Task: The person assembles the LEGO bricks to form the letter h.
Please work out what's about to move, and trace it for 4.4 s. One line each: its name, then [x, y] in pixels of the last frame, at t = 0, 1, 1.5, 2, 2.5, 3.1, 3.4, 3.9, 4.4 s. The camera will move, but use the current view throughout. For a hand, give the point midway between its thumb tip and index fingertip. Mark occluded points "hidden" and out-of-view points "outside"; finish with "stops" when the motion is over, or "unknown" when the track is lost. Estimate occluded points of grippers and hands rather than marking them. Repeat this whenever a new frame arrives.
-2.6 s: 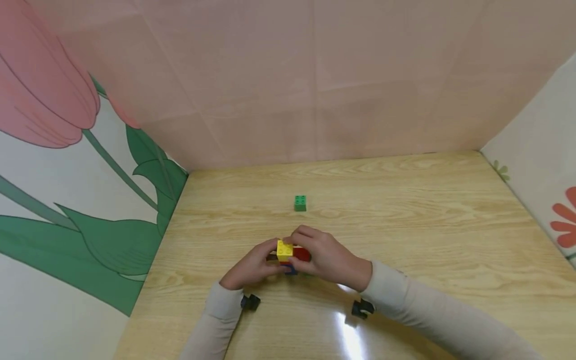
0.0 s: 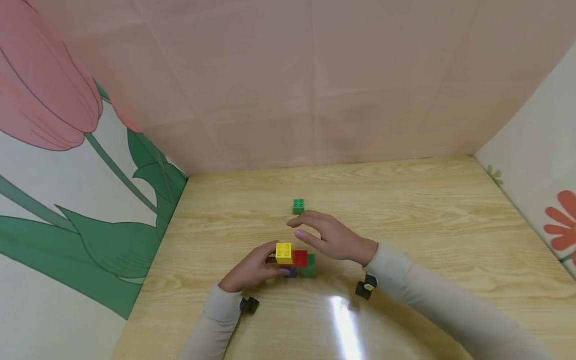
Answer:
small green square LEGO brick: [299, 206] [299, 206] [299, 204] [298, 205] [290, 209] [289, 217] [285, 230] [282, 238] [281, 241]
right hand: [303, 231] [311, 202] [313, 204] [312, 204] [304, 208] [303, 217] [298, 230] [296, 238] [295, 241]

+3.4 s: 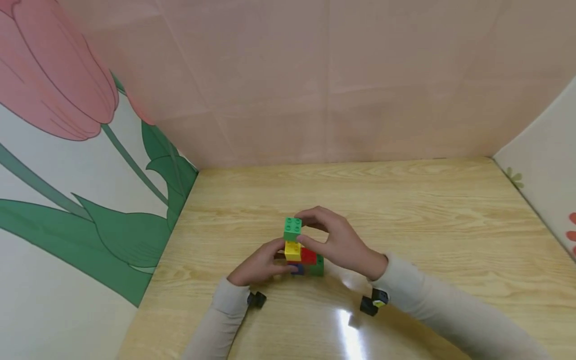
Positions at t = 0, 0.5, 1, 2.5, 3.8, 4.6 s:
small green square LEGO brick: [292, 229] [290, 236] [289, 240] [290, 242] [291, 241] [294, 216]
right hand: [306, 229] [303, 237] [303, 240] [302, 242] [303, 241] [330, 251]

